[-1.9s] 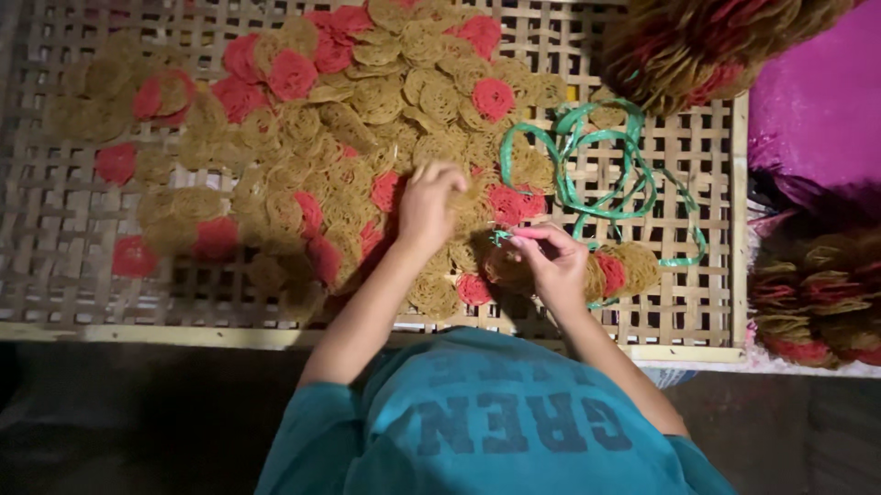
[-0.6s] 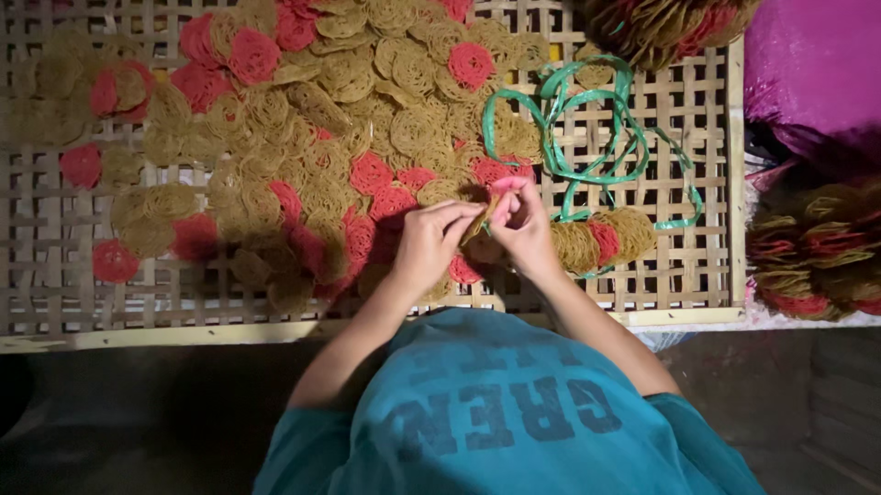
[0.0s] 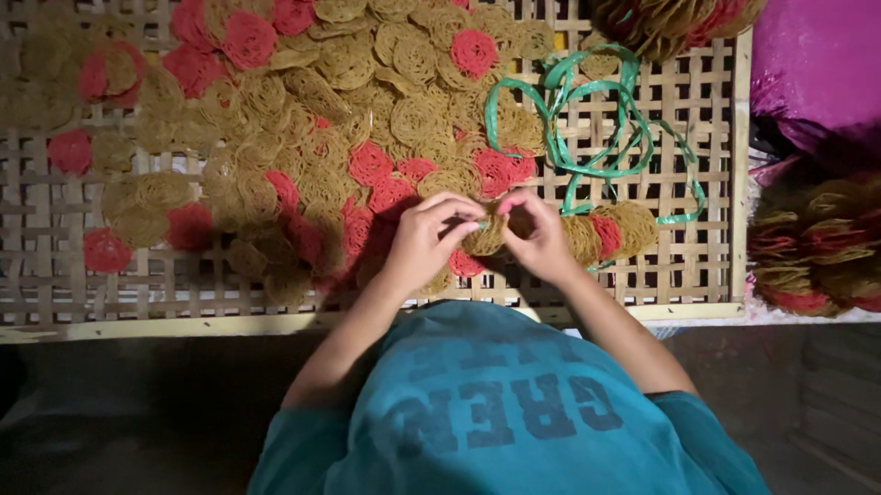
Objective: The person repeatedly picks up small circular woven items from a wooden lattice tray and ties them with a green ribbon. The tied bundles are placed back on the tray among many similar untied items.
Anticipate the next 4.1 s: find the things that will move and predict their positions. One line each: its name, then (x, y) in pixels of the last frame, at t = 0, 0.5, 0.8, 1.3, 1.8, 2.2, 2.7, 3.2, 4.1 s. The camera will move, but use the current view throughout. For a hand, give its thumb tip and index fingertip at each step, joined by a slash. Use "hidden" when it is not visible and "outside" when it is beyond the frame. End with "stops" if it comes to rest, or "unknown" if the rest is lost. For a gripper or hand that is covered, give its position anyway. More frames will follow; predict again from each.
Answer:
tan woven disc: hidden hidden hidden hidden (451, 172) (459, 200) (471, 205) (483, 224) hidden
left hand: (474, 227)/(477, 216) (479, 228)/(476, 225) (475, 212)/(473, 210) (433, 136)/(402, 87) (424, 177)/(433, 170) (447, 200)/(455, 198) (454, 219)/(470, 192) (460, 199)/(466, 193) (416, 189)/(431, 182)
right hand: (498, 225)/(503, 212) (500, 235)/(506, 220) (520, 231)/(508, 206) (523, 202)/(520, 199) (486, 196)/(492, 192) (480, 203)/(486, 197) (486, 199)/(492, 188) (517, 216)/(501, 197) (486, 205)/(483, 198)

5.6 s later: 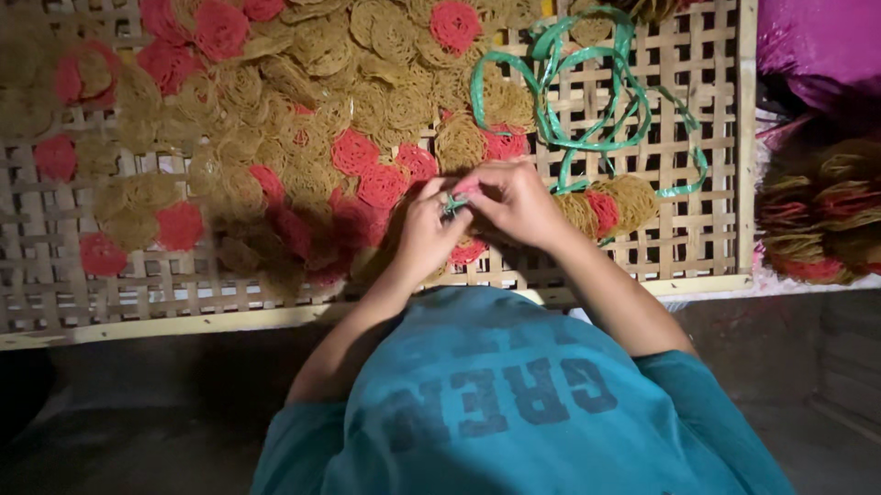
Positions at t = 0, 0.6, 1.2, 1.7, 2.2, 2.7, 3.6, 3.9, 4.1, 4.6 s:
strung stack of tan and red woven discs: (570, 213) (558, 206) (561, 210) (563, 204) (556, 214) stops
tan woven disc: hidden hidden hidden (439, 206) (445, 178) (449, 176) (449, 173) (447, 164) stops
left hand: (468, 203)/(470, 178) (436, 188)/(454, 182) (460, 187)/(465, 174) (439, 204)/(433, 179) (436, 190)/(432, 160) (431, 189)/(434, 160) (445, 187)/(438, 151) (441, 183)/(433, 146) (440, 186)/(436, 150) (449, 184)/(447, 158)
right hand: (462, 193)/(458, 185) (526, 222)/(491, 202) (466, 180)/(466, 174) (503, 182)/(503, 180) (459, 197)/(462, 190) (461, 190)/(455, 181) (462, 183)/(468, 177) (458, 189)/(459, 180) (465, 182)/(459, 176) (462, 177)/(464, 164)

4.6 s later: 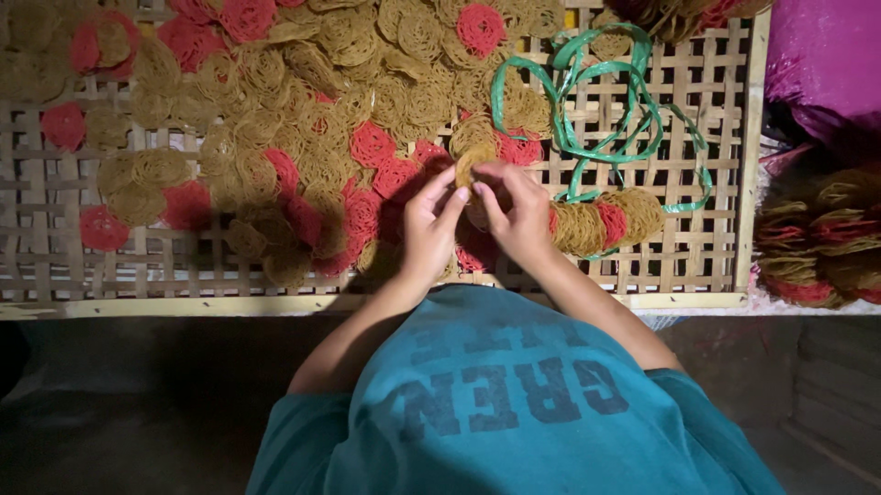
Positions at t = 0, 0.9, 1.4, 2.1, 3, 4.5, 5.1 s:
tan woven disc: (472, 168) (467, 171) (474, 172) (484, 195) hidden hidden hidden
left hand: (467, 189)/(467, 163) (452, 185)/(454, 161) (463, 192)/(462, 166) (473, 192)/(477, 185) (452, 195)/(462, 190) (413, 140)/(414, 111) (394, 106)/(388, 98)
right hand: (481, 184)/(484, 170) (488, 186)/(485, 185) (484, 193)/(496, 182) (491, 197)/(485, 177) (539, 193)/(523, 172) (494, 184)/(494, 183) (492, 186)/(492, 185)

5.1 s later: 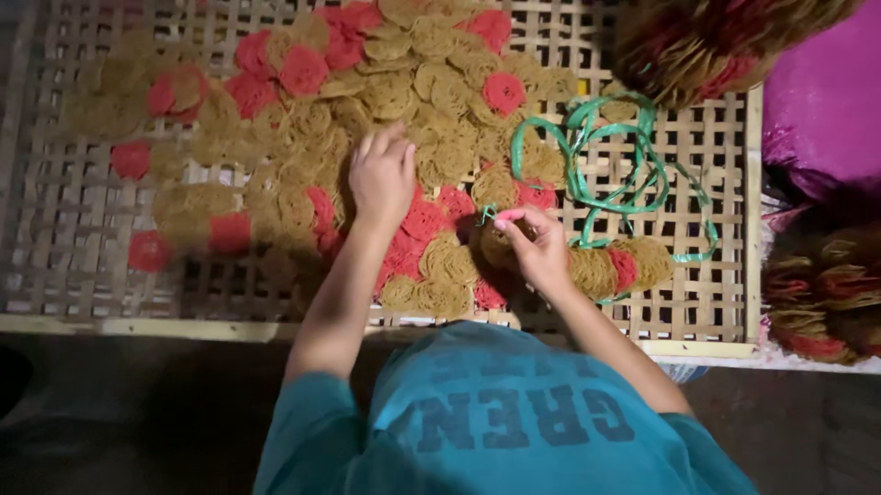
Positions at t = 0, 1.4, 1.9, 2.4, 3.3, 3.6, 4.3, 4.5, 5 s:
small tan woven disc: hidden hidden hidden (384, 123) (456, 200) (444, 197) stops
tan woven disc: hidden hidden hidden hidden hidden hidden hidden (434, 109) (457, 182)
left hand: (413, 147)/(407, 140) (473, 216)/(475, 209) (490, 209)/(489, 197) (387, 144)/(383, 130) (448, 204)/(452, 180) (393, 159)/(399, 140) (428, 124)/(438, 108) (430, 109)/(431, 106) (444, 193)/(440, 175)
right hand: (499, 220)/(499, 219) (491, 218)/(500, 202) (498, 222)/(496, 215) (499, 224)/(491, 218) (489, 209)/(493, 209) (520, 208)/(524, 208) (514, 214)/(516, 214) (511, 214)/(514, 213) (493, 212)/(498, 212)

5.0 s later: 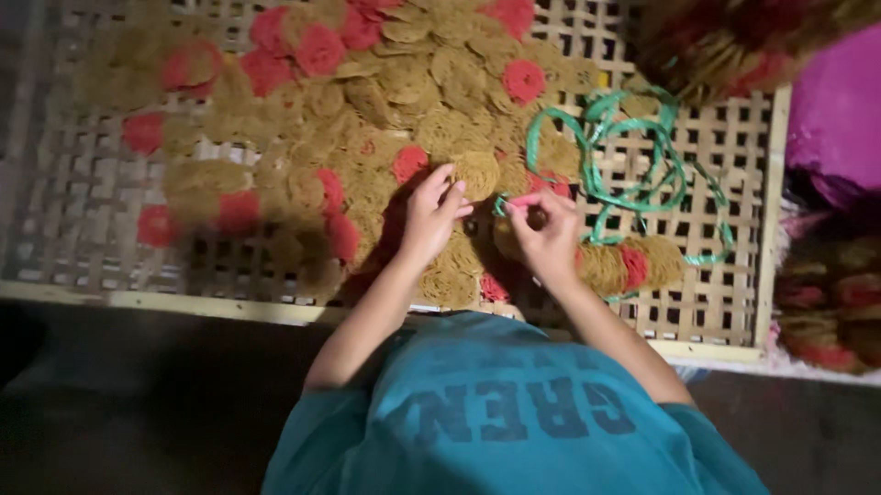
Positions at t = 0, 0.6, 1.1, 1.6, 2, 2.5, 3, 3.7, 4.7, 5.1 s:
strung stack of tan and red woven discs: (589, 267) (591, 265) (594, 263) (594, 259) (594, 259) (595, 261) (582, 245) (579, 256) (570, 251) (577, 251)
tan woven disc: (475, 175) (493, 207) (499, 210) (516, 234) (513, 238) hidden hidden hidden hidden hidden
left hand: (461, 185)/(457, 166) (493, 214)/(496, 188) (495, 221)/(502, 191) (498, 234)/(506, 221) (503, 238)/(501, 231) (503, 217)/(503, 216) (474, 217)/(486, 213) (462, 220)/(477, 216) stops
right hand: (511, 206)/(516, 207) (509, 206)/(515, 206) (508, 206)/(517, 203) (529, 236)/(528, 229) (520, 244)/(520, 238) (515, 240)/(512, 226) (554, 223)/(538, 200) (511, 282)/(495, 252) (529, 255)/(515, 237) (540, 251)/(506, 230)

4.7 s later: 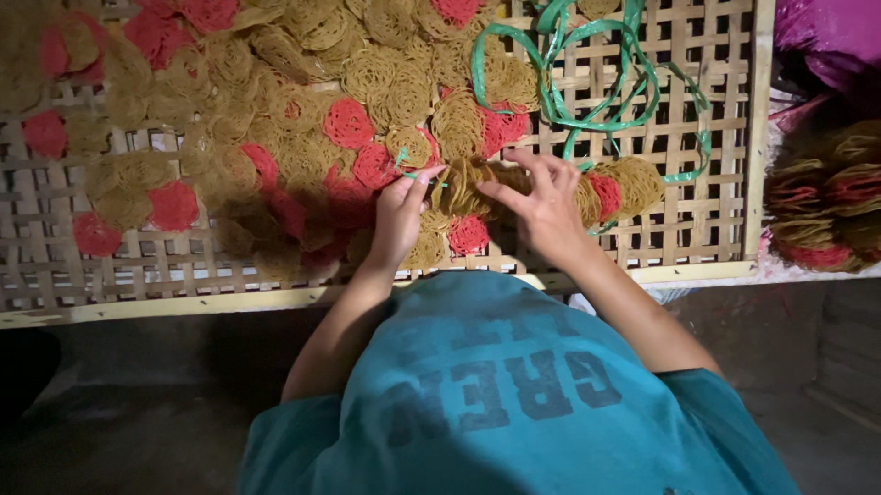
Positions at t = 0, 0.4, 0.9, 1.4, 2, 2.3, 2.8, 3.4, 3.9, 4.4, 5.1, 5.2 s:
strung stack of tan and red woven discs: (546, 193) (554, 192) (559, 200) (567, 202) (561, 201) (560, 202) (563, 205) stops
tan woven disc: hidden hidden hidden hidden (433, 139) (439, 148) (457, 166) hidden hidden hidden hidden hidden
red woven disc: (348, 124) (348, 124) (348, 124) (348, 124) (348, 124) (348, 124) (348, 124) (350, 126) (410, 144) (437, 153) (456, 179) (464, 178)
left hand: (423, 176)/(441, 170) (425, 176)/(443, 168) (452, 193)/(454, 188) (317, 111)/(274, 69) (415, 147)/(414, 124) (429, 169)/(431, 131) (441, 173)/(445, 160) (416, 141)/(398, 110) (398, 148)/(398, 127) (438, 171)/(431, 140) (447, 152)/(449, 141) (460, 152)/(463, 144)
right hand: (502, 205)/(483, 187) (513, 199)/(472, 182) (447, 184)/(442, 172) (481, 165)/(462, 141) (449, 164)/(447, 154) (451, 167)/(452, 159) (465, 169)/(465, 146) (473, 168)/(464, 162) (458, 161)/(458, 158) (454, 166)/(459, 160) (479, 173)/(464, 144) (470, 179)/(464, 154)

